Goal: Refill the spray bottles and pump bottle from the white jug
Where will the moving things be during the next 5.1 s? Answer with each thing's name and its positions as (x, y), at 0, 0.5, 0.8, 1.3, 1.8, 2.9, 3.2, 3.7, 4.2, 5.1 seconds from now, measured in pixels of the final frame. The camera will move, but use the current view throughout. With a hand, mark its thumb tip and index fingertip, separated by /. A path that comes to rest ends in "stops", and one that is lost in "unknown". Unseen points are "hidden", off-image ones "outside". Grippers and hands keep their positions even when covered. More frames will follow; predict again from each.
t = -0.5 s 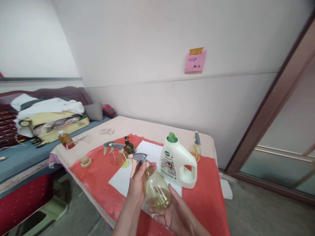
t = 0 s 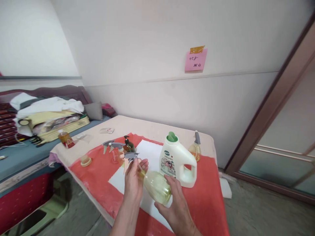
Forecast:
grey spray head with pink trigger: (131, 157) (94, 165) (100, 163) (107, 159) (133, 159) (142, 172) stops
white jug with green spout: (176, 162) (176, 162) (176, 162) (173, 160) (186, 163) (214, 178) (216, 179) (213, 180) (212, 180) (207, 180)
left hand: (136, 157)/(139, 160) (101, 161)/(110, 159) (107, 159)/(114, 158) (114, 156)/(119, 156) (139, 162)/(138, 165) (175, 176)/(175, 172) (171, 175)/(174, 174) (169, 176)/(173, 175) stops
right hand: (162, 201)/(164, 176) (159, 204)/(162, 182) (162, 202)/(163, 180) (176, 163)/(181, 159) (179, 166)/(190, 147) unknown

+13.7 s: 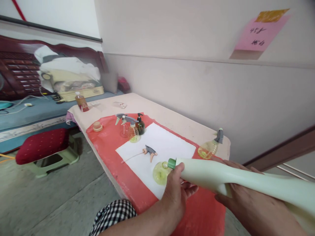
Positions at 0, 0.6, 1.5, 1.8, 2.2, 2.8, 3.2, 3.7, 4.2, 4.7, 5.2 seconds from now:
round yellowish clear spray bottle: (160, 173) (160, 173) (160, 173) (160, 173) (162, 172) (162, 172) (162, 170) (172, 170) (176, 172) (173, 176) (164, 163)
grey spray head with pink trigger: (150, 151) (150, 151) (150, 151) (149, 156) (145, 128) (152, 133) (157, 140) (157, 136) (159, 138) (159, 139) (146, 133)
white jug with green spout: (241, 184) (234, 172) (188, 153) (191, 151) stops
left hand: (180, 163)/(185, 166) (178, 156)/(182, 157) (151, 154)/(152, 152) (153, 157)/(149, 150) (150, 130)/(153, 132) (159, 136)/(160, 134) (166, 145)/(167, 141) (165, 140)/(165, 138) (169, 143)/(169, 142) (169, 144)/(171, 148) (157, 135)/(156, 140)
right hand: (227, 182)/(211, 164) (209, 172)/(212, 155) (188, 157)/(192, 151) (191, 168)/(195, 164) (160, 180)/(166, 161) (160, 179)/(165, 160) (160, 179)/(166, 161) (168, 172)/(177, 159) (173, 171)/(179, 158) (183, 163)/(171, 154) (161, 175)/(170, 158)

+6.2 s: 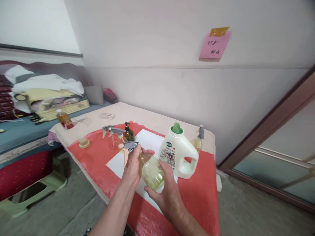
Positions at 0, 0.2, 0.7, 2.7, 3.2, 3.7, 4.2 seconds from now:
round yellowish clear spray bottle: (152, 172) (152, 172) (154, 180) (207, 158) stops
grey spray head with pink trigger: (129, 146) (131, 146) (135, 145) (217, 148) stops
left hand: (140, 144)/(144, 152) (141, 144)/(145, 152) (146, 148)/(146, 154) (158, 153)/(158, 156) (127, 141)/(128, 144) (128, 146)/(127, 143) unknown
right hand: (150, 186)/(159, 162) (152, 182)/(157, 165) (166, 169)/(148, 172) (218, 159)/(226, 157) (227, 158)/(233, 153) (226, 156)/(228, 151) (227, 155)/(226, 151)

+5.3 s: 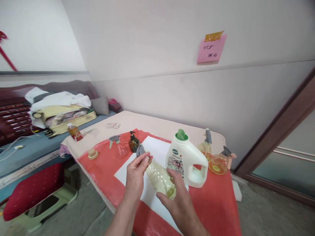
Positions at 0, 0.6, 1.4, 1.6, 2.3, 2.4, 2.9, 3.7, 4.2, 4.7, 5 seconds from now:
white jug with green spout: (186, 161) (186, 161) (186, 161) (186, 161) (184, 159) (184, 157) (203, 164) (239, 185) (236, 185) (239, 186) (239, 186)
grey spray head with pale green trigger: (141, 152) (136, 149) (135, 148) (138, 150) (141, 160) stops
left hand: (148, 157)/(148, 153) (143, 155)/(141, 151) (137, 157)/(142, 155) (140, 159)/(145, 157) (150, 157)/(152, 153) (157, 160)/(158, 153) (187, 172)/(173, 150) (179, 170)/(184, 167) (175, 170)/(181, 170) (175, 171)/(185, 171) (175, 171)/(186, 170)
right hand: (160, 191)/(166, 171) (167, 201)/(165, 171) (162, 194)/(166, 174) (164, 189)/(170, 171) (182, 163)/(188, 156) (183, 163)/(188, 154) (203, 170)/(204, 160) (209, 184)/(216, 169) (204, 184)/(215, 180) (201, 183)/(214, 181) (200, 182)/(215, 186)

